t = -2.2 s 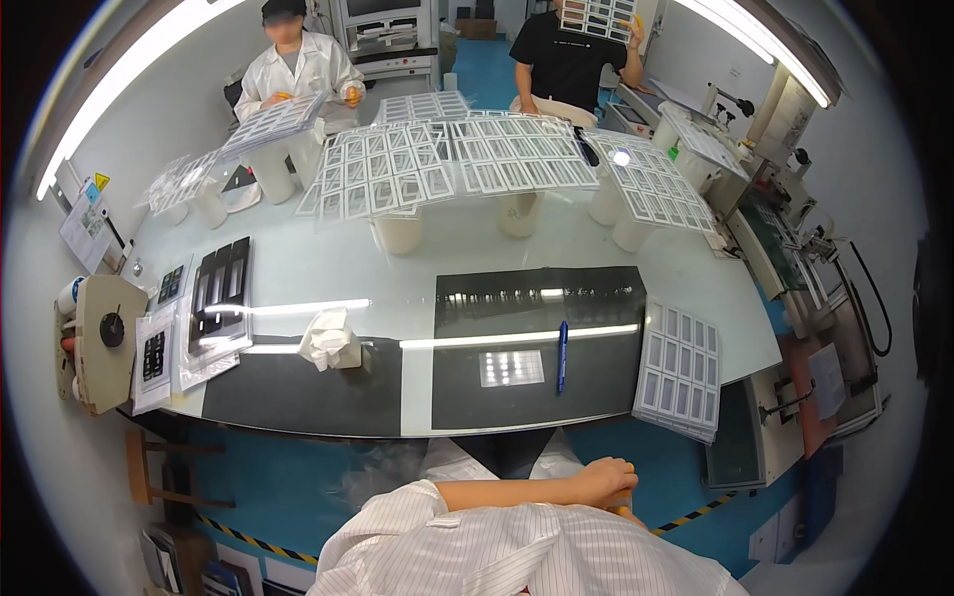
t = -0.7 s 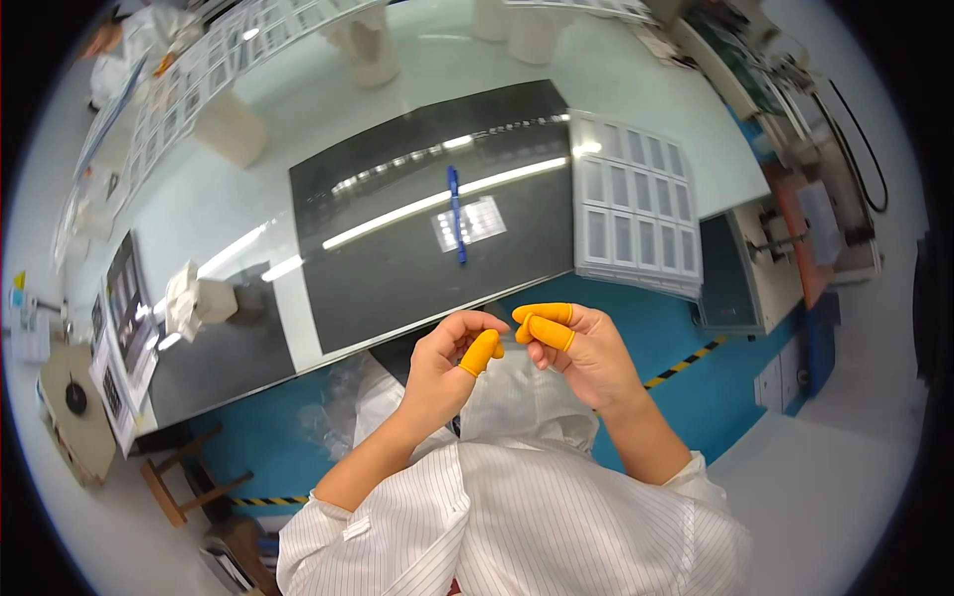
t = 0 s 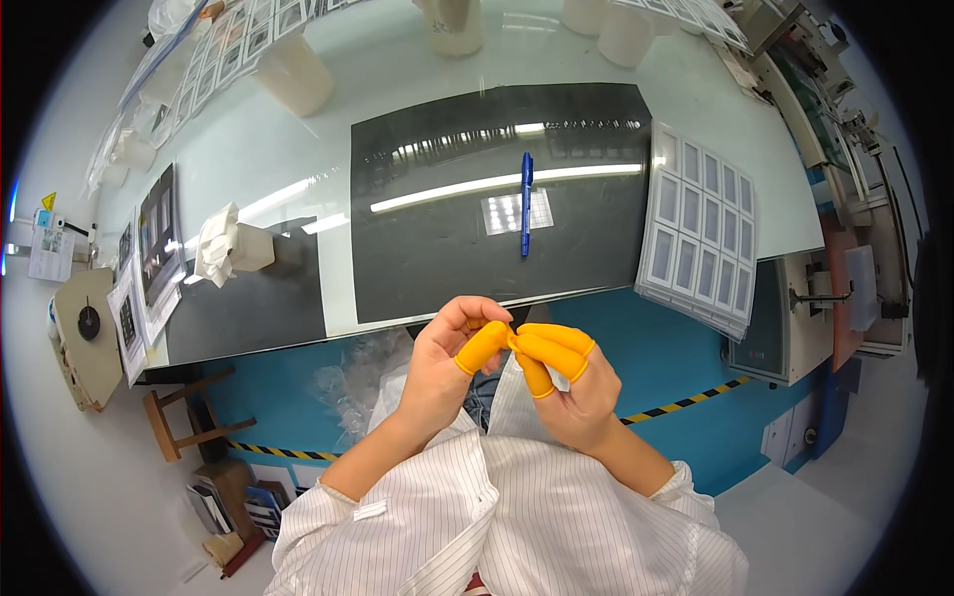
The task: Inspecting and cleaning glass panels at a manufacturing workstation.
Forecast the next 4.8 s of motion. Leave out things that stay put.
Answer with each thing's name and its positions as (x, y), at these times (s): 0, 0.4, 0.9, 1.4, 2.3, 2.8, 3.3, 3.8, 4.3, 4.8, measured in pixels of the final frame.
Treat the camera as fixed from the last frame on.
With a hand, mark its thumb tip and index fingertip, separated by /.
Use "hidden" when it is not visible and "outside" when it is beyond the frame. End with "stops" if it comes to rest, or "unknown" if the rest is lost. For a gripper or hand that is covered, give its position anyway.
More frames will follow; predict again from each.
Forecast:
clear glass panel with white printed frames: (701, 226) (701, 226) (701, 226) (701, 226) (701, 226) (701, 226) (706, 224) (751, 263) (503, 273) (512, 303)
left hand: (501, 331)/(506, 323) (490, 336)/(501, 328) (485, 314)/(497, 333) (480, 305)/(538, 317) (500, 352)/(546, 339) (461, 311)/(502, 308) (485, 326)/(516, 341) (451, 309)/(468, 290) (338, 284)/(355, 267) (361, 274)/(372, 255)
right hand: (527, 357)/(533, 342) (518, 351)/(525, 329) (506, 357)/(519, 338) (534, 329)/(526, 319) (540, 342)/(510, 332) (618, 286)/(670, 242) (645, 292)/(663, 274) (845, 347)/(847, 319) (734, 285)/(718, 256) (717, 254)/(690, 227)

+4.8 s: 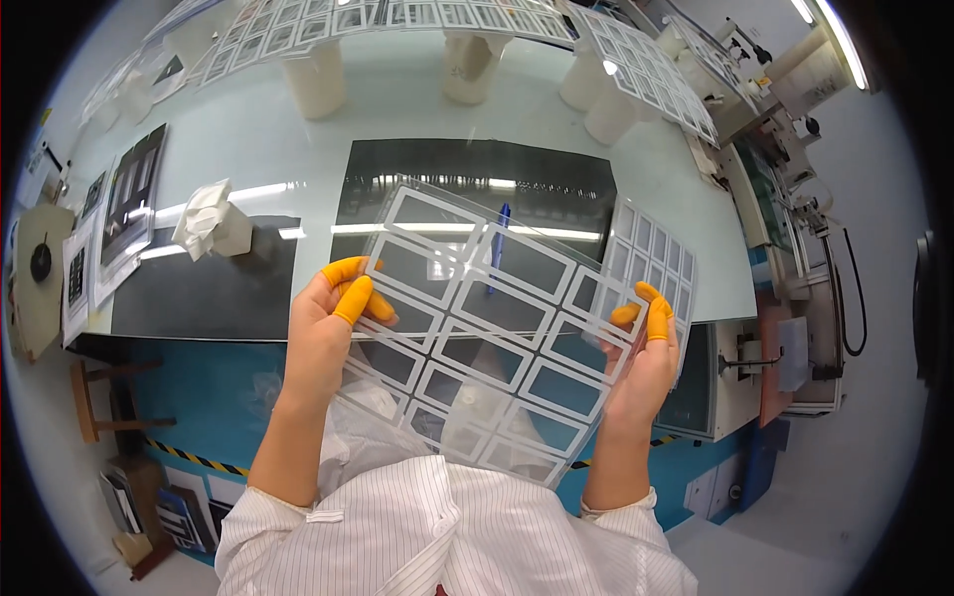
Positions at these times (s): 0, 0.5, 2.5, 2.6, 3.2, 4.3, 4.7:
clear glass panel with white printed frames: (480, 335) (446, 272) (399, 364) (398, 364) (382, 365) (449, 234) (463, 235)
clear protective film: hidden hidden (406, 362) (405, 362) (375, 415) hidden hidden
left hand: (360, 280)/(370, 265) (406, 373)/(413, 361) (421, 369)/(412, 373) (422, 368)/(411, 375) (373, 468)/(363, 476) (318, 485)/(309, 478) (314, 468)/(312, 459)
right hand: (665, 310)/(644, 288) (637, 269)/(569, 256) (485, 362)/(474, 344) (484, 360)/(474, 342) (472, 331)/(465, 330) (607, 193)/(587, 196) (634, 204)/(613, 203)

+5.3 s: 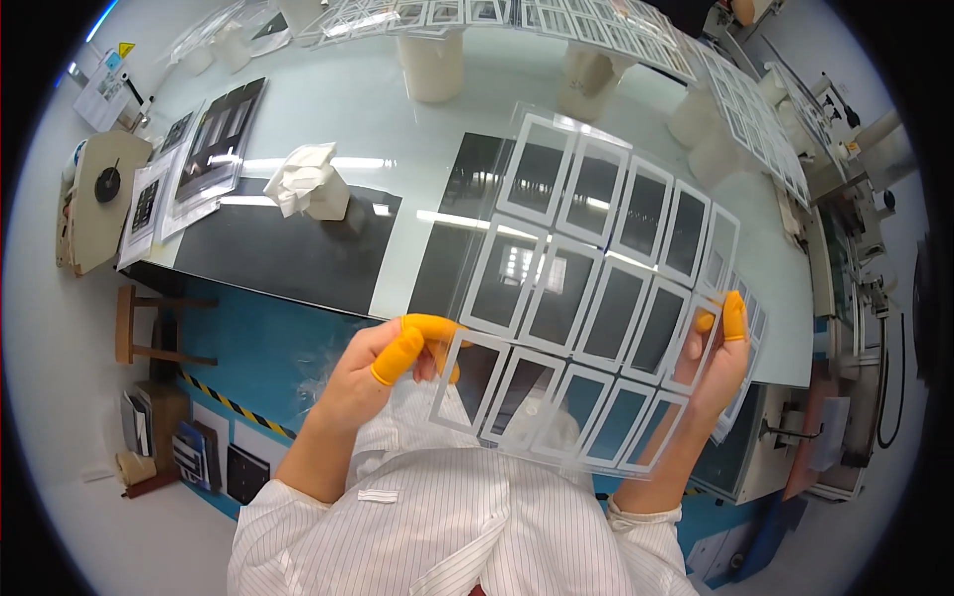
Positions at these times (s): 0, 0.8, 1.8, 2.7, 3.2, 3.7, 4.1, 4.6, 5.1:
clear glass panel with white printed frames: (589, 298) (614, 190) (604, 299) hidden hidden hidden outside outside (709, 67)
white wiping cloth: (303, 179) (303, 179) (303, 179) (303, 179) (303, 179) (303, 179) (303, 179) (322, 165) (375, 186)
clear protective film: hidden hidden (614, 272) (359, 358) hidden hidden hidden hidden hidden
left hand: (411, 341)/(443, 341) (538, 367)/(514, 370) (643, 163)/(622, 157) (328, 362)/(325, 390) (346, 381)/(338, 392) (364, 401)/(359, 399) (348, 317)/(347, 316) (343, 147)/(322, 140) (356, 148)/(376, 136)
right hand: (739, 299)/(721, 294) (600, 225)/(661, 229) (732, 346)/(749, 355) unknown

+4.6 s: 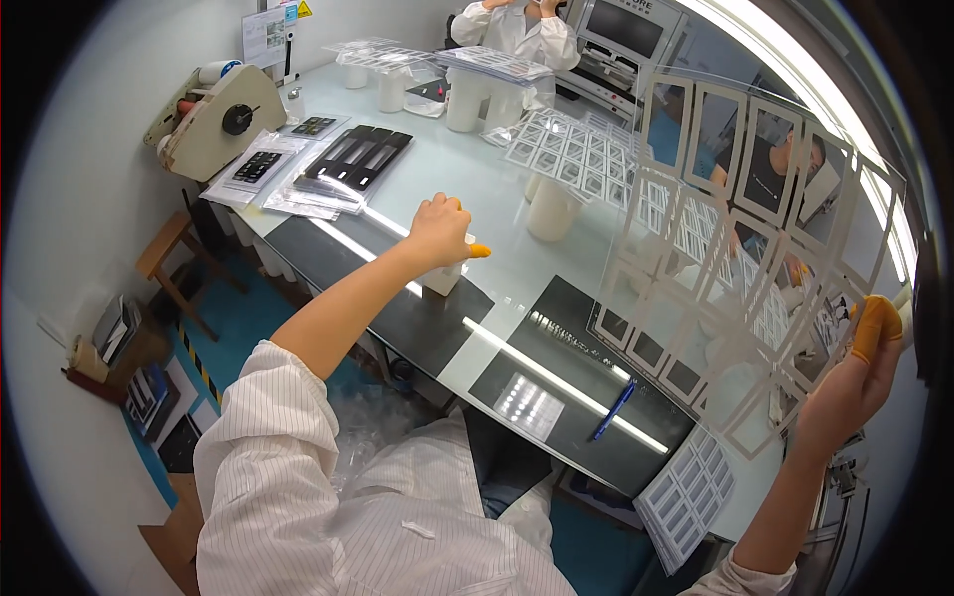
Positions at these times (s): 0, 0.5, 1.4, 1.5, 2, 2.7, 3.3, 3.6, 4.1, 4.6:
clear glass panel with white printed frames: (745, 253) (739, 290) (737, 298) (740, 292) (839, 236) (878, 200) (882, 196) (882, 218) (870, 218) (868, 201)
white wiping cloth: (452, 246) (491, 286) (430, 292) (409, 284) (440, 246) (442, 246) (748, 354) (882, 350) (886, 342) (894, 308)
left hand: (478, 243)/(463, 228) (497, 252)/(512, 250) (418, 245)/(429, 252) (419, 236)/(425, 241) (428, 258)/(439, 242) (427, 258)/(442, 242) (690, 395)/(772, 372) (804, 386)/(889, 374) (817, 370)/(892, 361) (818, 341)/(897, 334)
right hand: (872, 323)/(868, 299) (850, 366)/(858, 336) (847, 367)/(856, 342) (849, 356)/(857, 332) unknown

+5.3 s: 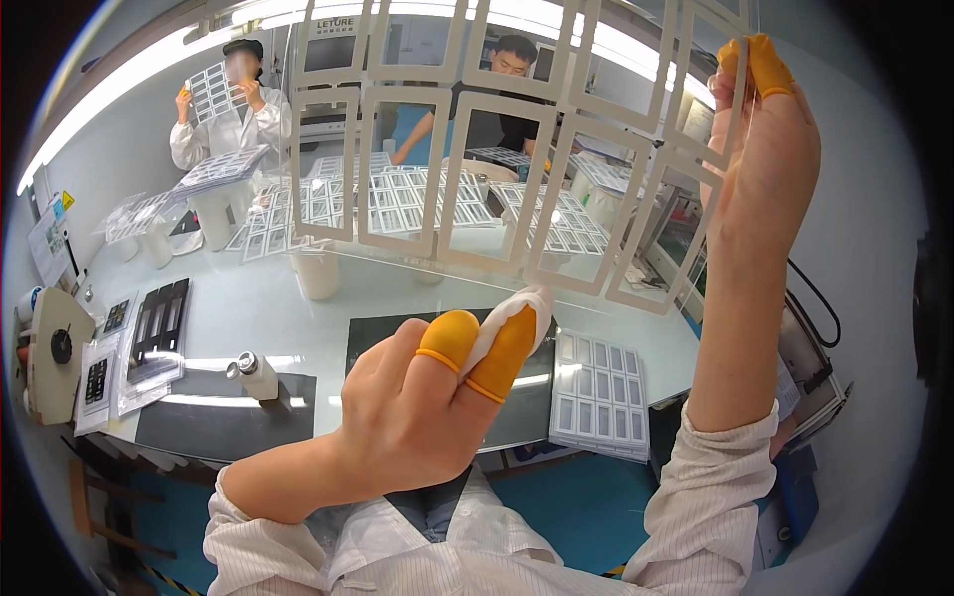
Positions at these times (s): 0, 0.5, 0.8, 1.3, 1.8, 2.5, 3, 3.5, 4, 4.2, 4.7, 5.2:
clear glass panel with white printed frames: (499, 74) (510, 79) (495, 63) (472, 70) (453, 74) (406, 92) (386, 104) (402, 113) (411, 154) (396, 161) (381, 198) (371, 218)
white wiping cloth: (510, 316) (523, 330) (551, 320) (613, 199) (531, 328) (538, 357) (546, 267) (505, 359) (468, 342) (479, 285) (547, 311) (527, 287)
left hand: (485, 361)/(500, 329) (491, 384)/(524, 338) (511, 384)/(556, 328) (532, 284)/(612, 220) (495, 344)/(531, 311) (501, 363)/(536, 339) (494, 282)/(529, 273) (470, 365)/(499, 352) (436, 337)/(473, 324) (439, 283)/(474, 268) (504, 334)/(529, 299) (501, 304)/(527, 278)
right hand: (762, 69)/(742, 57) (762, 76)/(745, 60) (764, 28)/(746, 35) (739, 19)/(722, 29) (717, 23)/(693, 27) (689, 25)/(670, 25) (662, 27)/(645, 28) (673, 44)/(645, 43) (669, 137)/(670, 104) (658, 149)/(659, 109) (650, 154)/(641, 139) (637, 180)/(625, 151)

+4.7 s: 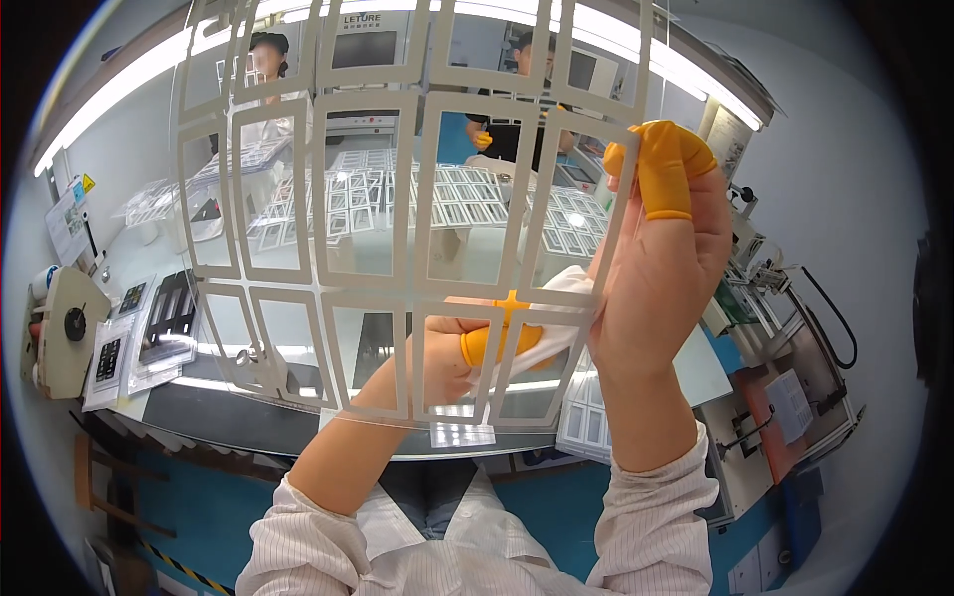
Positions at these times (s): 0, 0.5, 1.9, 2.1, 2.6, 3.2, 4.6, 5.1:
clear glass panel with white printed frames: (380, 194) (367, 213) (412, 173) (411, 176) (366, 198) (411, 198) (424, 200) (425, 210)
white wiping cloth: (552, 316) (532, 291) (523, 393) (536, 484) (570, 296) (435, 287) (514, 375) (485, 316)
left hand: (505, 337)/(535, 303) (504, 307)/(533, 281) (478, 439)/(479, 427) (501, 495)/(517, 482) (520, 321)/(561, 291) (420, 305)/(454, 274) (471, 447)/(464, 442) (453, 399)/(459, 350)
right hand: (661, 154)/(652, 138) (646, 181)/(634, 150) (687, 149)/(670, 128) (699, 144)/(680, 126) (673, 156)/(642, 141) (685, 176)/(675, 158) (690, 213)/(694, 189) (691, 227)/(683, 197)

